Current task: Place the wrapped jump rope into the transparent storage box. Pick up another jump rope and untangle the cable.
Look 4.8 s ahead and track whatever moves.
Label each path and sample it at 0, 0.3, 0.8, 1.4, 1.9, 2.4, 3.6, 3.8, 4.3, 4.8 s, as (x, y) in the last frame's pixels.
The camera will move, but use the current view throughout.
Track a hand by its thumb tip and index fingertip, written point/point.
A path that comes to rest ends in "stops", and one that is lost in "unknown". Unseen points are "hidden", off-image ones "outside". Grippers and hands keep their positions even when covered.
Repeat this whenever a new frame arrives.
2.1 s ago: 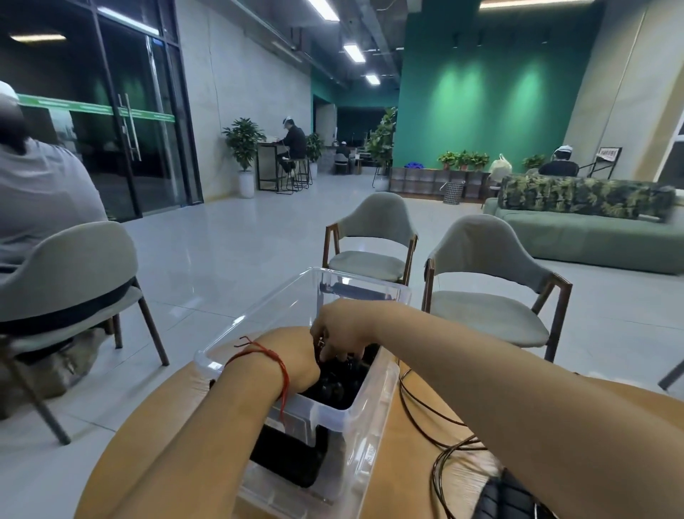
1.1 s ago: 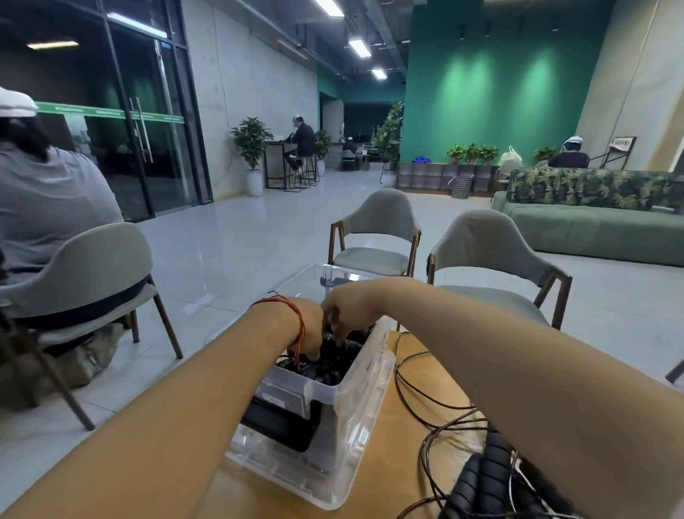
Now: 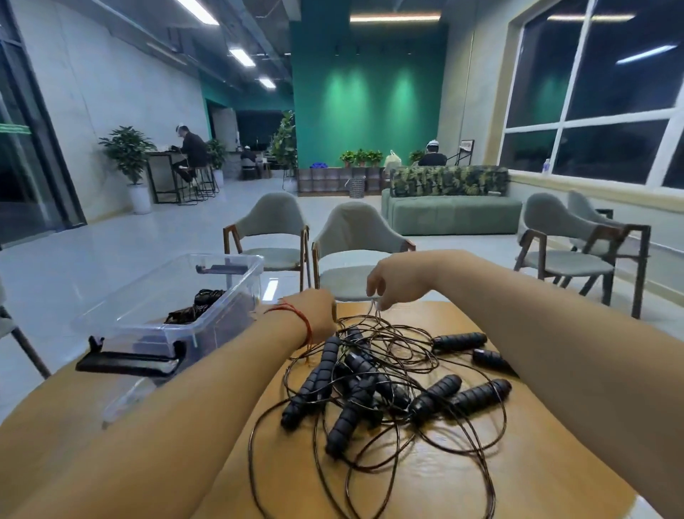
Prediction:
black jump rope with foam handles: (379, 375) (388, 378) (386, 377) (387, 319) (388, 315) (350, 323) (421, 302) (415, 301) (389, 288) (365, 283)
left hand: (337, 322)/(333, 321) (334, 375)/(342, 368) (358, 333)/(355, 334) (345, 233)/(349, 245) (407, 315)/(418, 318) (326, 188)/(335, 219) (319, 149)/(327, 177) (301, 164)/(319, 173) (325, 170)/(340, 169) (327, 217)/(336, 206)
right hand: (376, 307)/(368, 292) (404, 345)/(396, 339) (406, 345)/(410, 348) (378, 156)/(380, 169) (394, 130)/(390, 144) (348, 243)/(341, 265) (383, 132)/(375, 171) (388, 143)/(381, 174) (373, 161)/(367, 178) (364, 189)/(359, 197)

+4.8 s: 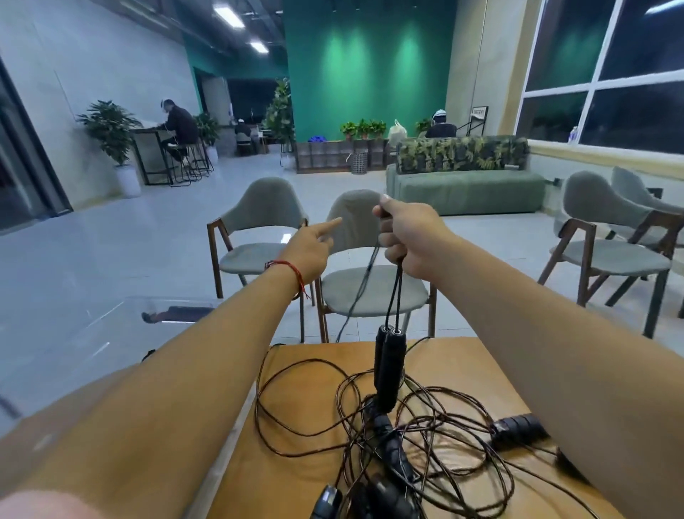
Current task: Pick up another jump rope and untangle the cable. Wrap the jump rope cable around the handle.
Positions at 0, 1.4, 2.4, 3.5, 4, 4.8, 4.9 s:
black jump rope with foam handles: (390, 353) (352, 360) (364, 346) (360, 349) (354, 350) (327, 356) (331, 355)
left hand: (327, 238)/(340, 219) (349, 358)/(339, 344) (346, 358)/(358, 380) (323, 351)/(341, 350) (339, 354)/(337, 346) (322, 379)/(318, 363) (327, 379)/(323, 362)
right hand: (385, 199)/(378, 214) (343, 330)/(337, 329) (381, 313)/(376, 315) (386, 317)/(372, 312) (380, 317)/(369, 315) (349, 316)/(354, 328) (345, 323)/(341, 325)

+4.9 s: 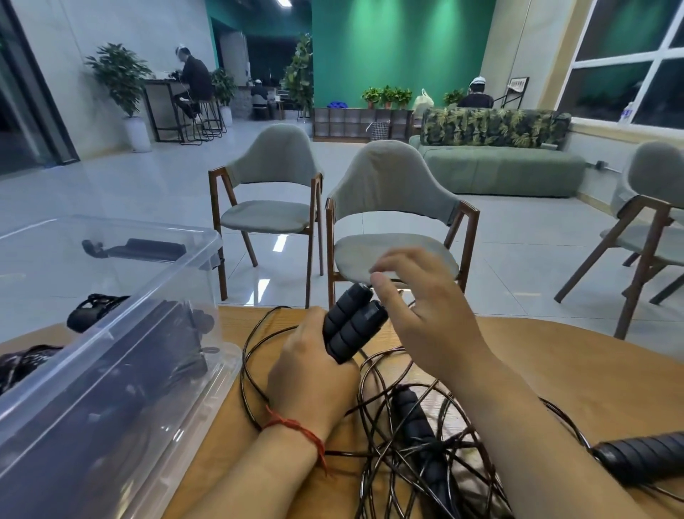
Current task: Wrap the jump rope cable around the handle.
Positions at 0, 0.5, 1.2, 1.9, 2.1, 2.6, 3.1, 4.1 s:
black jump rope with foam handles: (353, 323) (297, 321) (292, 323) (287, 319) (290, 324) (362, 333) (397, 371) (313, 323)
left hand: (343, 356)/(340, 331) (326, 325)/(326, 298) (324, 323)/(326, 294) (312, 302)/(305, 311) (295, 286)/(302, 313) (403, 336)/(366, 320) (382, 361)/(397, 363) (295, 311)/(324, 314)
right hand: (381, 277)/(373, 281) (360, 313)/(373, 349) (354, 348)/(388, 373) (382, 333)/(413, 343) (394, 310)/(418, 319) (365, 307)/(381, 313) (382, 315)/(402, 314) (355, 341)/(362, 346)

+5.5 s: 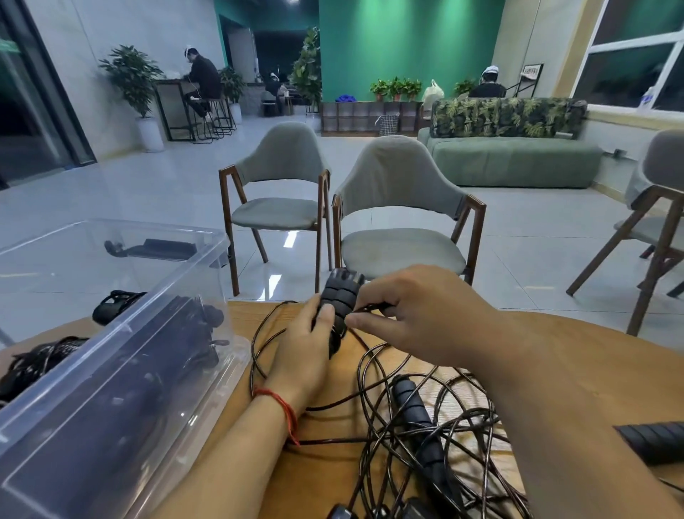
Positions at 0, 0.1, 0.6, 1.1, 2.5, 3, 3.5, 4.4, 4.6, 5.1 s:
black jump rope with foam handles: (338, 310) (342, 319) (401, 358) (422, 383) (294, 294) (343, 307) (385, 342) (347, 301) (300, 297) (320, 293)
left hand: (329, 303)/(342, 297) (339, 309)/(346, 293) (415, 385)/(408, 330) (431, 422)/(413, 319) (300, 287)/(285, 293) (354, 304)/(348, 280) (399, 366)/(376, 294) (355, 317)/(348, 297) (294, 291)/(309, 294) (340, 299)/(310, 270)
right hand: (347, 317)/(368, 328) (348, 313)/(363, 323) (371, 315)/(389, 310) (396, 345)/(414, 341) (354, 319)/(359, 324) (354, 295)/(363, 303) (370, 307)/(386, 297) (370, 304)/(366, 321) (352, 319)/(344, 309) (353, 297)/(354, 319)

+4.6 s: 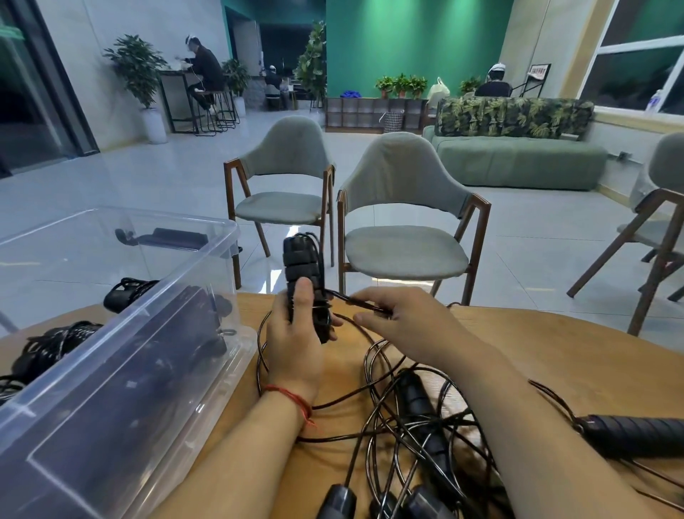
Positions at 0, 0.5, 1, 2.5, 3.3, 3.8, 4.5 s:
black jump rope with foam handles: (307, 289) (327, 285) (347, 292) (390, 338) (363, 310) (296, 262) (329, 279)
left hand: (301, 283)/(316, 286) (347, 292)/(317, 262) (374, 321)/(326, 259) (401, 355)/(377, 285) (353, 315)/(364, 295) (269, 247)/(306, 247) (338, 286)/(325, 267)
right hand: (358, 312)/(350, 302) (359, 290)/(360, 312) (363, 304)/(367, 331) (392, 305)/(398, 289) (387, 312)/(377, 305) (384, 313)/(391, 322) (360, 296)/(369, 317)

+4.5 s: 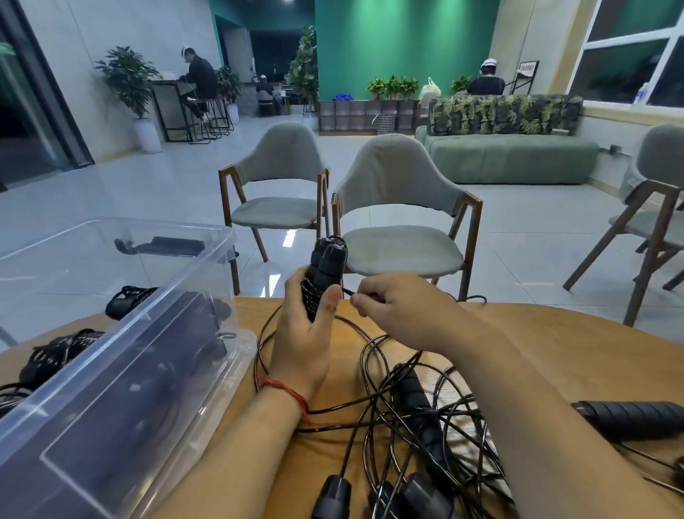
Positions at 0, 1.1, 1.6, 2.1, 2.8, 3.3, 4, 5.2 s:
black jump rope with foam handles: (324, 280) (377, 332) (382, 339) (361, 313) (293, 291) (323, 300) (315, 287) (328, 306)
left hand: (333, 287)/(320, 269) (384, 336)/(379, 306) (381, 343)/(381, 293) (346, 311)/(360, 290) (271, 280)/(297, 273) (296, 282)/(337, 282) (338, 292)/(305, 277) (346, 305)/(318, 284)
right hand: (354, 296)/(364, 316) (371, 301)/(376, 292) (393, 300)/(387, 303) (372, 300)/(366, 307) (398, 314)/(401, 322) (355, 303)/(355, 261) (348, 305)/(347, 311) (375, 297)/(378, 293)

